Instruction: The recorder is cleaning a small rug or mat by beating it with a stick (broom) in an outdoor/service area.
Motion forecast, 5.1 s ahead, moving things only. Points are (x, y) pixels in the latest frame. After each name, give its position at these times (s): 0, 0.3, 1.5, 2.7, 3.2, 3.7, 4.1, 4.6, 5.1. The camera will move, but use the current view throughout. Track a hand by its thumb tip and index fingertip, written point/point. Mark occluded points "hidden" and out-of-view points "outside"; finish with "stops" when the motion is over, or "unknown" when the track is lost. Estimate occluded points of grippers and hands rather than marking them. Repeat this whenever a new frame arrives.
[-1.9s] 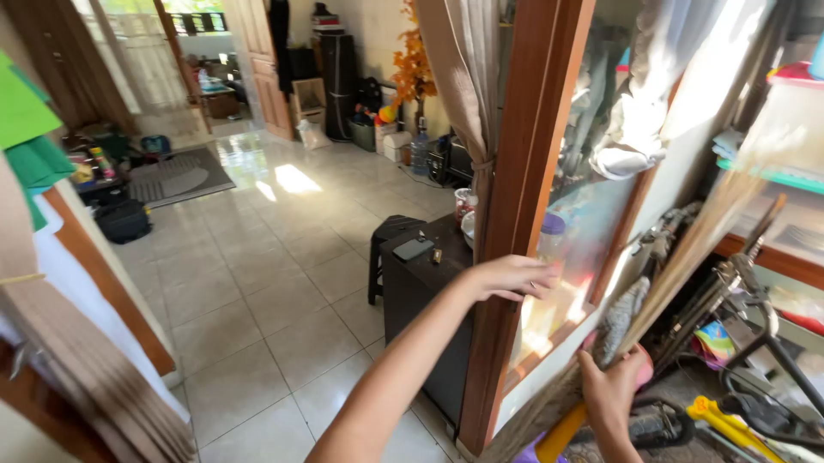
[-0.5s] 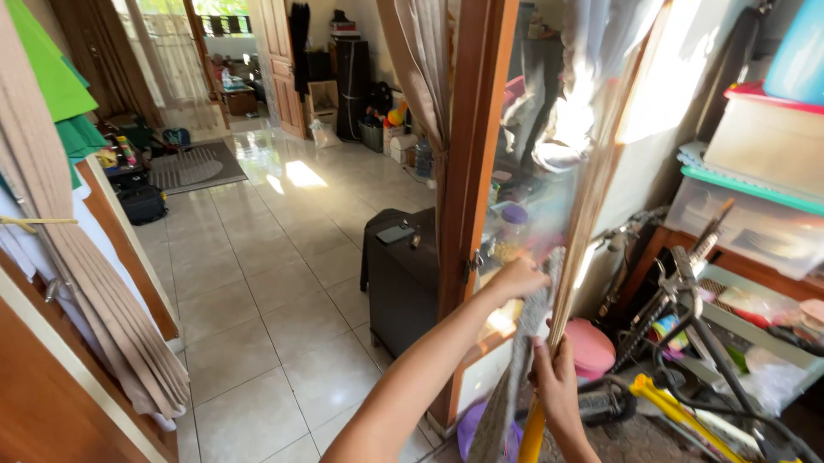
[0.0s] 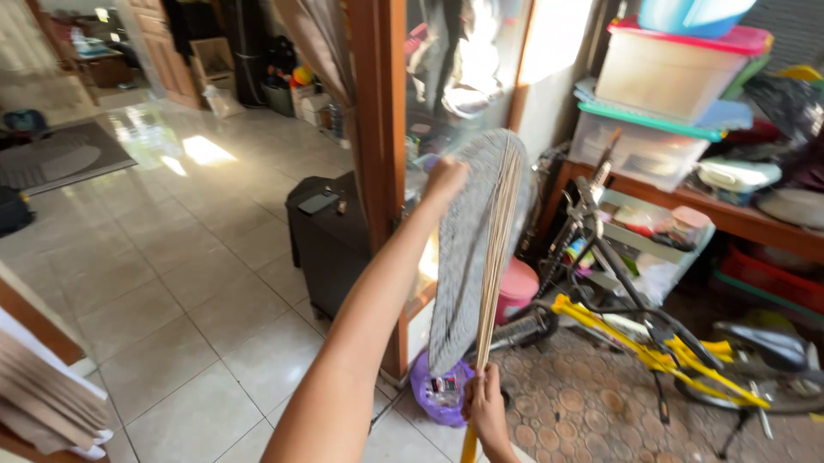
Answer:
grey oval woven mat: (466, 238) (477, 224) (482, 211) (470, 187) (503, 198) (584, 195) (668, 204) (645, 237) (605, 293)
stick broom with yellow handle: (492, 289) (572, 300) (559, 340) (486, 321) (560, 299) (680, 314) (772, 326) (784, 357) (687, 339)
left hand: (464, 167)/(461, 169) (472, 164)/(473, 161) (473, 157)/(469, 154) (469, 134)/(473, 130) (509, 145)/(517, 147) (587, 140)/(595, 142) (699, 128)/(702, 127) (569, 211)/(569, 214) (536, 311)/(524, 312)
right hand: (484, 367)/(475, 367) (532, 354)/(519, 350) (541, 386)/(530, 385) (471, 374)/(478, 365) (533, 333)/(526, 328) (637, 355)/(631, 352) (719, 369)/(711, 364) (734, 403)/(729, 398) (678, 388)/(685, 386)

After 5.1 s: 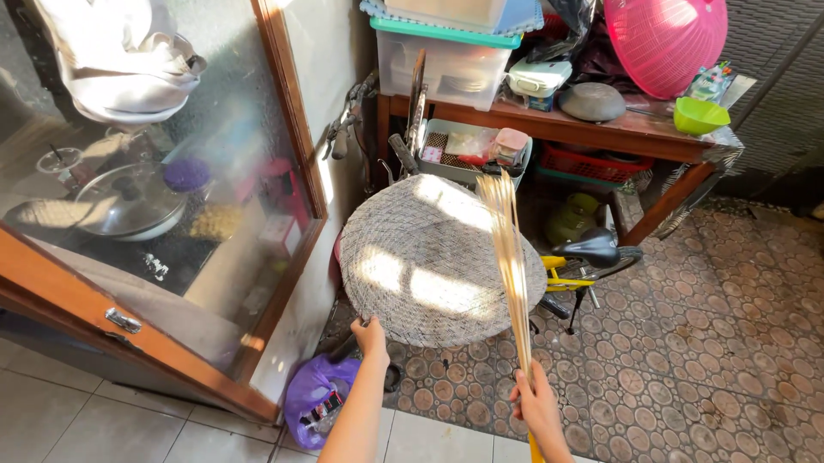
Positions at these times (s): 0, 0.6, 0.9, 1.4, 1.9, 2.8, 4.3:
grey oval woven mat: (440, 261) (453, 271) (460, 269) (460, 273) (435, 248) (435, 248) (463, 308)
stick broom with yellow handle: (518, 309) (540, 324) (505, 299) (528, 298) (485, 274) (488, 275) (571, 344)
left hand: (373, 314)/(363, 315) (384, 321)/(374, 317) (385, 324)/(370, 316) (383, 310)/(361, 296) (387, 213)/(393, 190) (370, 206)/(369, 178) (403, 331)/(395, 322)
right hand: (517, 372)/(524, 360) (545, 375)/(545, 378) (523, 341)/(525, 339) (526, 344)/(530, 342) (488, 305)/(496, 300) (487, 303)/(492, 302) (578, 404)/(586, 389)

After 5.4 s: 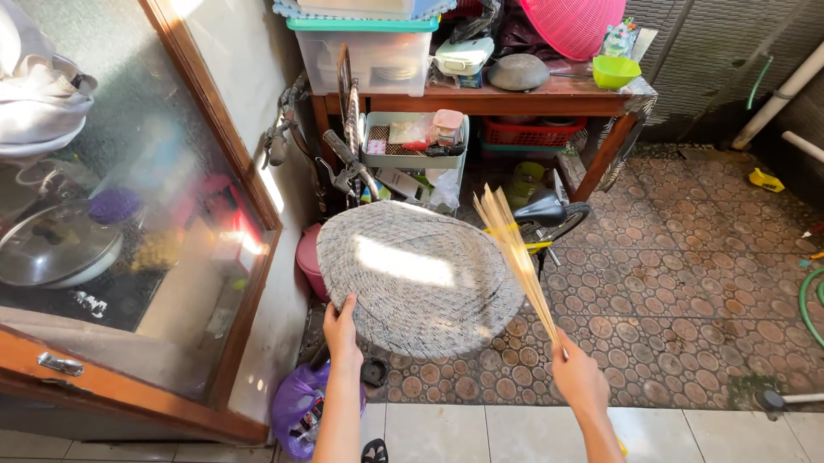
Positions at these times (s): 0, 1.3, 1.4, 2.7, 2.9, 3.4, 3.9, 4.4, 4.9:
stick broom with yellow handle: (534, 296) (463, 318) (490, 313) (556, 307) (477, 305) (494, 293) (536, 307) (550, 324) (494, 326)
left hand: (351, 296)/(348, 290) (352, 298)/(348, 292) (353, 307)/(350, 301) (355, 322)/(350, 314) (354, 316)/(350, 311) (356, 319)/(352, 312) (350, 318)/(348, 314) (346, 319)/(340, 313) (338, 307)/(330, 302)
right hand: (549, 345)/(554, 329) (499, 356)/(503, 338) (523, 363)/(525, 346) (565, 342)/(569, 329) (509, 344)/(512, 327) (517, 352)/(521, 332) (550, 359)/(556, 342) (563, 372)/(570, 356) (529, 379)/(531, 359)

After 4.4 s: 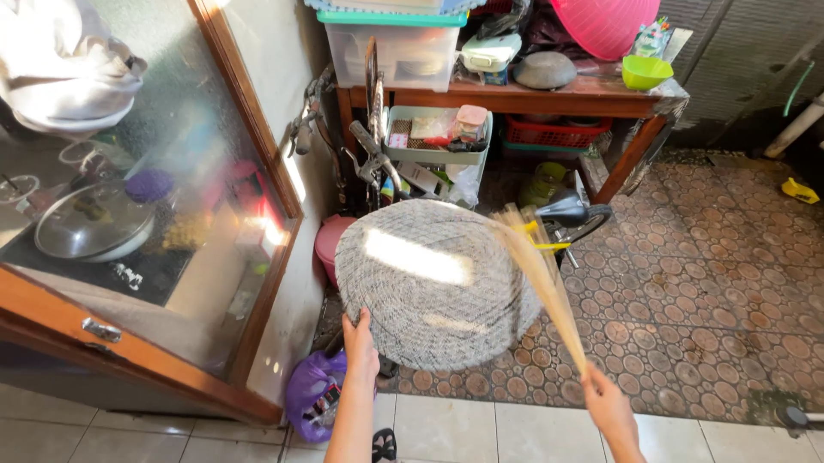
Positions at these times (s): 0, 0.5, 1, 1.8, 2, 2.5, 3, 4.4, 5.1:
grey oval woven mat: (436, 284) (436, 281) (426, 275) (422, 283) (422, 284) (422, 284) (421, 285) (421, 285) (430, 255)
stick broom with yellow handle: (566, 328) (510, 326) (470, 341) (508, 289) (510, 291) (500, 284) (509, 270) (533, 319) (561, 330)
left hand: (364, 308)/(358, 303) (356, 296)/(349, 291) (342, 293)/(331, 288) (342, 315)/(334, 309) (343, 320)/(335, 317) (344, 324)/(337, 320) (345, 322)/(337, 317) (343, 315)/(335, 309) (375, 250)/(366, 234)
right hand: (577, 377)/(584, 362) (543, 380)/(545, 362) (519, 391)/(519, 369) (528, 335)/(532, 313) (534, 329)/(534, 311) (530, 325)/(527, 306) (533, 323)/(536, 302) (555, 366)/(560, 350) (566, 374)/(572, 360)

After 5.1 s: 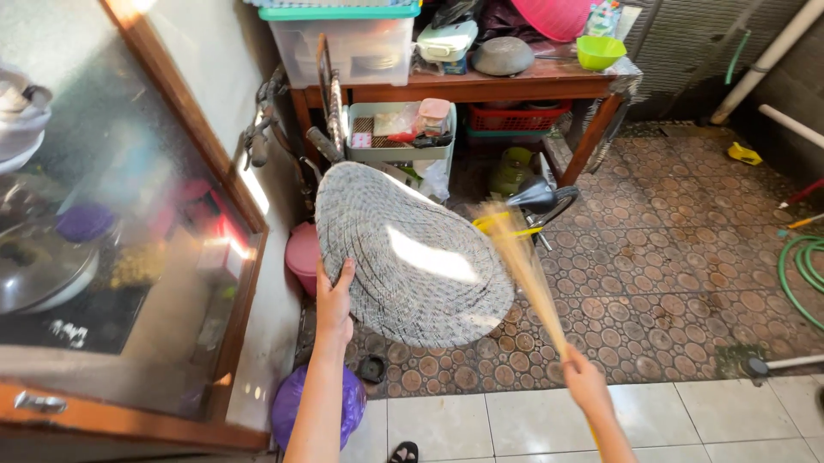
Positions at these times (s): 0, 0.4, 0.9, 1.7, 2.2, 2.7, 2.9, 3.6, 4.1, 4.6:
grey oval woven mat: (409, 260) (460, 178) (654, 166) outside outside outside outside outside outside outside
stick broom with yellow handle: (547, 315) (516, 252) (687, 390) outside outside outside outside outside outside outside
left hand: (351, 262)/(339, 245) (443, 165)/(425, 148) (645, 140)/(645, 126) outside outside outside outside outside outside outside
right hand: (556, 358)/(561, 344) (536, 326)/(539, 303) (666, 444)/(670, 428) outside outside outside outside outside outside outside

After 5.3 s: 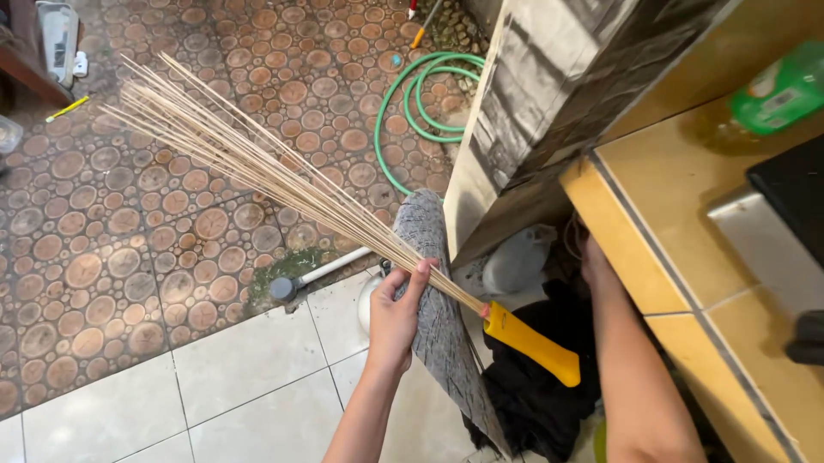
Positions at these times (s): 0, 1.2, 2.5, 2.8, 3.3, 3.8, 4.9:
grey oval woven mat: (440, 322) (430, 305) outside outside hidden hidden hidden
stick broom with yellow handle: (367, 234) (360, 235) (183, 384) (200, 292) outside outside hidden
left hand: (424, 265)/(437, 266) (418, 263)/(428, 262) outside unknown
right hand: (594, 215)/(597, 211) (640, 182)/(629, 174) outside (268, 378)/(268, 385) outside outside outside

